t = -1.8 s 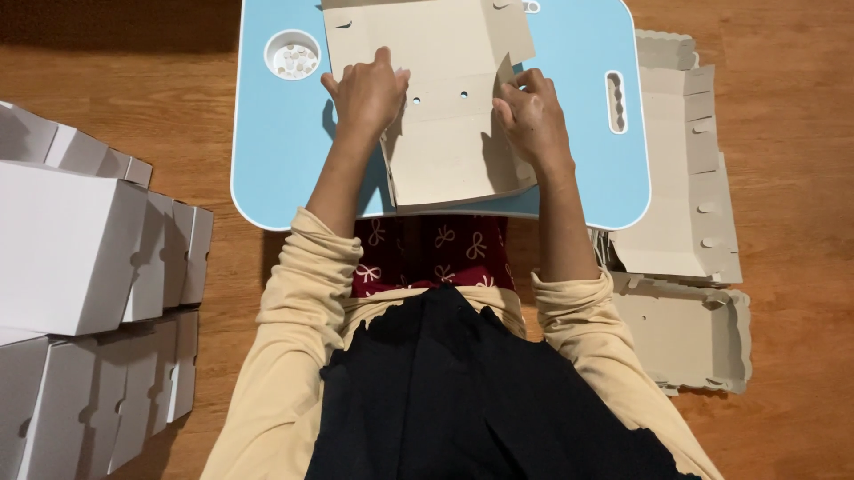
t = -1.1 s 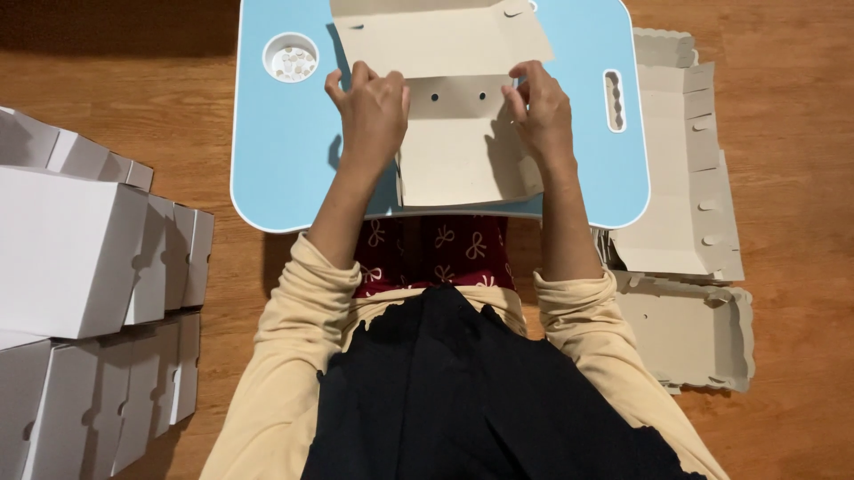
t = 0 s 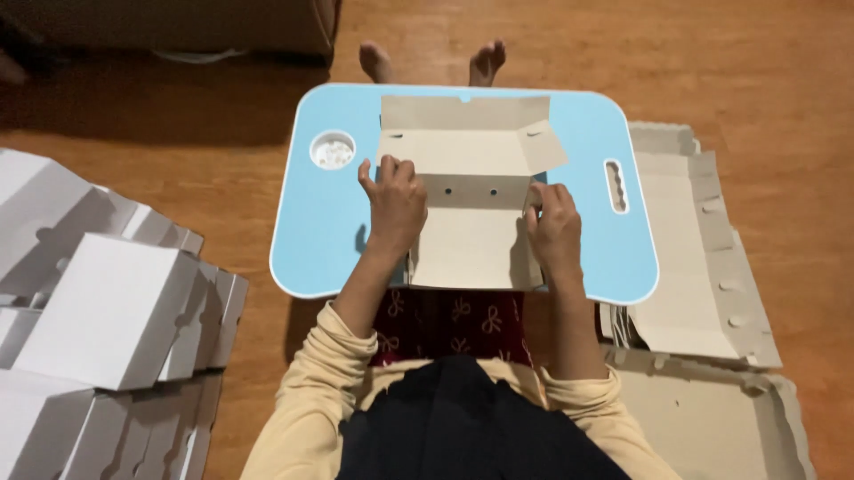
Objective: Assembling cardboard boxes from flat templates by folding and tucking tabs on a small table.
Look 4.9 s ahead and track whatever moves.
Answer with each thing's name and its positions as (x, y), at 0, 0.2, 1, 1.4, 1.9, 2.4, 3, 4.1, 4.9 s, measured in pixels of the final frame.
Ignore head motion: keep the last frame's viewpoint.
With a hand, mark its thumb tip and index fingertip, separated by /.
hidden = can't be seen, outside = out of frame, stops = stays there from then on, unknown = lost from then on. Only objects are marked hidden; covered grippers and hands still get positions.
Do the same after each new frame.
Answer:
white cardboard box with hinged lid: (470, 187) (464, 183) (457, 182) (458, 178) (449, 181) (446, 178) (448, 175) stops
left hand: (405, 192)/(415, 193) (406, 195)/(414, 196) (529, 172)/(517, 188) (525, 184)/(514, 183) (493, 198)/(513, 183) (492, 193)/(507, 188) (493, 201)/(509, 183) (499, 195)/(514, 179) (494, 214)/(511, 171)
right hand: (536, 207)/(533, 188) (523, 199)/(520, 185) (516, 208)/(514, 200) (529, 212)/(538, 192) (527, 212)/(534, 190) (517, 209)/(523, 189) (505, 200)/(514, 186) (504, 195)/(519, 180) (515, 190)/(524, 180)

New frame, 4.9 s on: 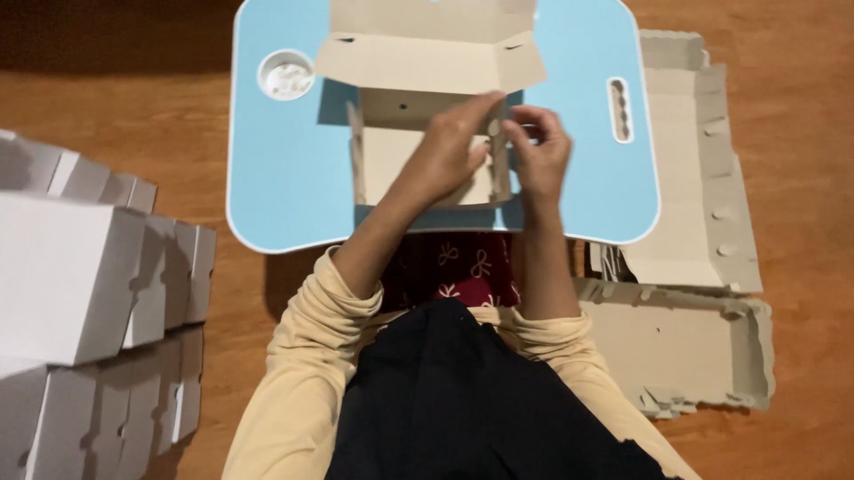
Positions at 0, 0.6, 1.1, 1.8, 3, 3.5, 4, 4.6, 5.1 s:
white cardboard box with hinged lid: (430, 99) (437, 95) (456, 108) (457, 112) (444, 119) (437, 130) (441, 136) (453, 120) (449, 133)
left hand: (483, 151)/(503, 96) (357, 132)/(350, 112) (393, 150)/(398, 129) (398, 151)/(403, 130) (320, 75)/(340, 74) (363, 73)/(384, 62) (385, 99)/(389, 70) (378, 113)/(382, 90) (555, 204)/(529, 244)
right hand: (506, 120)/(518, 106) (384, 119)/(380, 106) (430, 147)/(422, 132) (432, 154)/(420, 129) (580, 76)/(562, 95) (526, 77)/(512, 63) (495, 88)/(524, 55) (489, 97)/(555, 55) (500, 133)/(551, 101)

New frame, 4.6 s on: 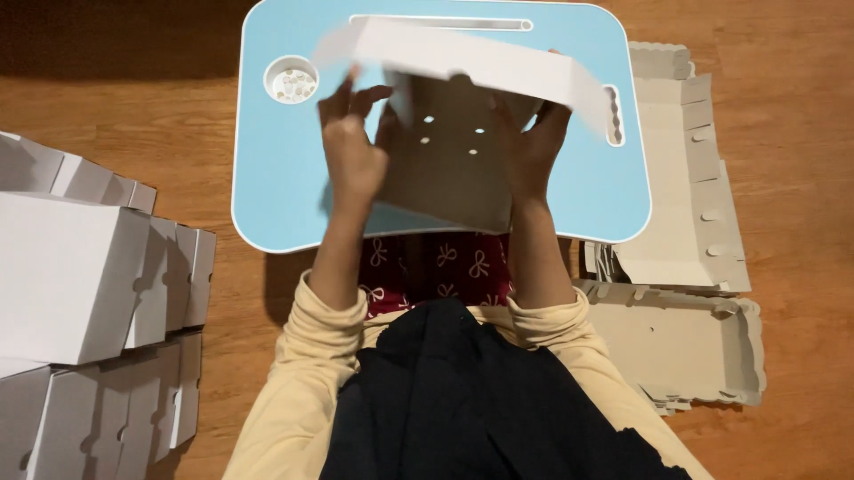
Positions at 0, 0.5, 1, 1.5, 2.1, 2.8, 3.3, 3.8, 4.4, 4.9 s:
white cardboard box with hinged lid: (456, 120) (454, 131) (457, 126) (441, 122) (442, 112) (423, 115) (409, 117) (408, 122) (437, 134) (473, 131)
left hand: (383, 112)/(388, 90) (560, 195)/(533, 236) (514, 191)/(489, 229) (510, 182)/(503, 215) (458, 142)/(459, 149) (493, 136)/(493, 124) (489, 142)/(495, 128) (491, 157)/(498, 137) (477, 178)/(498, 148) (416, 152)/(379, 135)
right hand: (492, 97)/(555, 58) (502, 133)/(552, 101) (503, 122)/(539, 92) (510, 144)/(531, 113) (521, 146)/(521, 146) (510, 139)/(505, 135) (502, 136)/(512, 140) (501, 150)/(508, 134) (549, 124)/(548, 117) (576, 112)/(575, 104)

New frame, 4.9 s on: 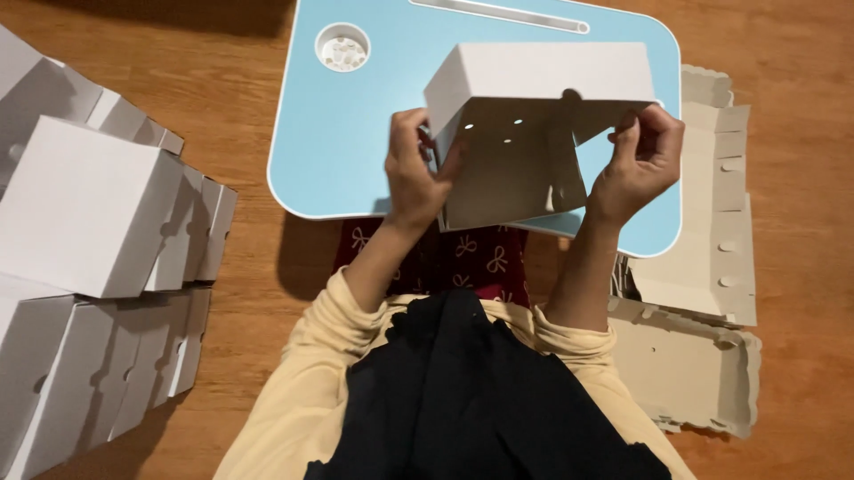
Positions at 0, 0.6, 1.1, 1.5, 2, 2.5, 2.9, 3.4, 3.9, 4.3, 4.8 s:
white cardboard box with hinged lid: (527, 123) (550, 127) (540, 105) (537, 102) (541, 103) (570, 114) (581, 120) stops
left hand: (466, 136)/(434, 113) (459, 132)/(465, 132) (446, 127)/(464, 109) (435, 132)/(458, 107) (472, 129)/(482, 120) (484, 127)/(489, 121) (507, 133)/(509, 131) (508, 130)/(513, 130) (507, 131)/(512, 131) (513, 135)/(514, 135) (500, 129)/(507, 131)
right hand: (633, 118)/(635, 110) (466, 107)/(480, 115) (546, 121)/(546, 142) (569, 104)/(566, 116) (535, 128)/(538, 131) (520, 133)/(521, 125) (515, 144)/(542, 140) (531, 142)/(525, 129) (529, 141)/(523, 136) (526, 143)/(521, 152) (532, 155)/(520, 164)

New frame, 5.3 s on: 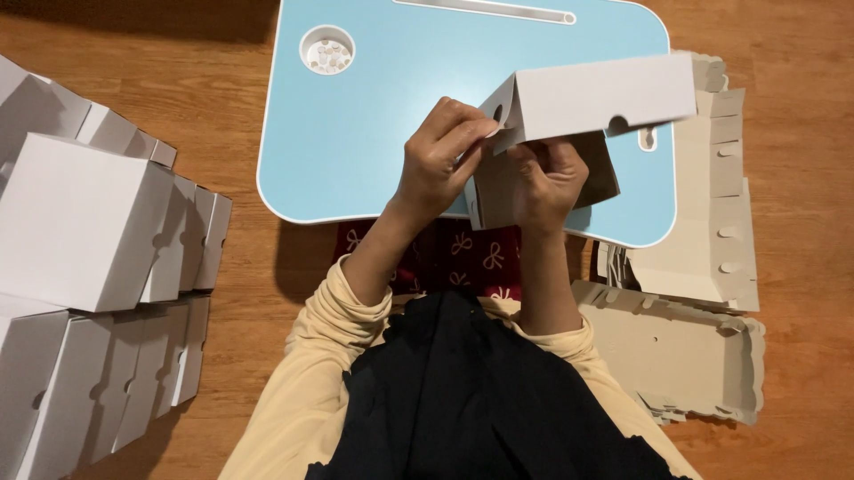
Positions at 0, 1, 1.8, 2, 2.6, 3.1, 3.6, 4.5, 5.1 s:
white cardboard box with hinged lid: (571, 131) (499, 133) (490, 128) (481, 145) (478, 150) (475, 145) (473, 139) (311, 162) (81, 210)
left hand: (493, 130)/(498, 129) (406, 87)/(409, 81) (402, 96)/(417, 67) (394, 125)/(416, 87) (388, 124)/(387, 79) (444, 185)/(451, 151) (445, 125)/(451, 82) (238, 174)/(208, 145) (60, 239)/(5, 237)
right hand: (510, 144)/(521, 127) (582, 174)/(596, 161) (557, 104)/(549, 112) (560, 111)/(541, 96) (589, 162)/(597, 121) (513, 192)/(508, 163) (446, 135)/(456, 94) (370, 144)/(364, 141) (129, 143)/(135, 151)

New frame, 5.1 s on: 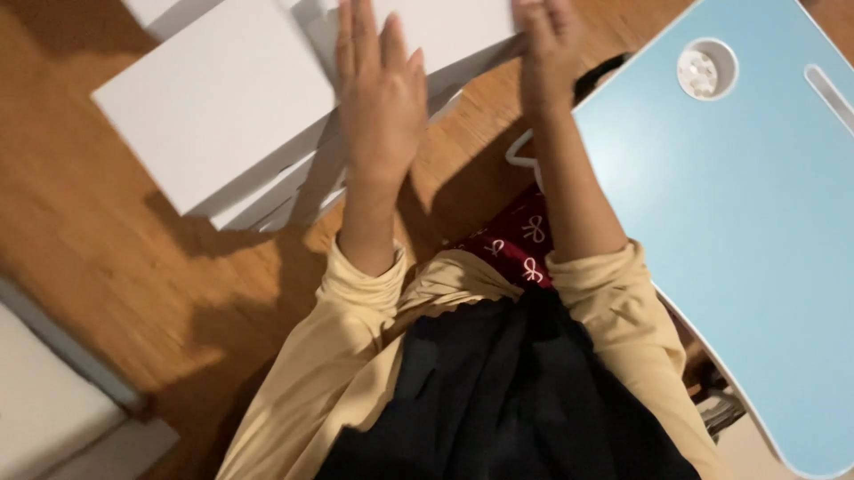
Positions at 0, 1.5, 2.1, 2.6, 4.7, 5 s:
left hand: (423, 50)/(393, 13) (798, 160)/(824, 109) (803, 74)/(808, 78) outside outside outside
right hand: (526, 8)/(522, 20) outside/(852, 284) (733, 357)/(712, 338) (609, 360)/(603, 324) (789, 406)/(790, 401) (764, 382)/(761, 394)

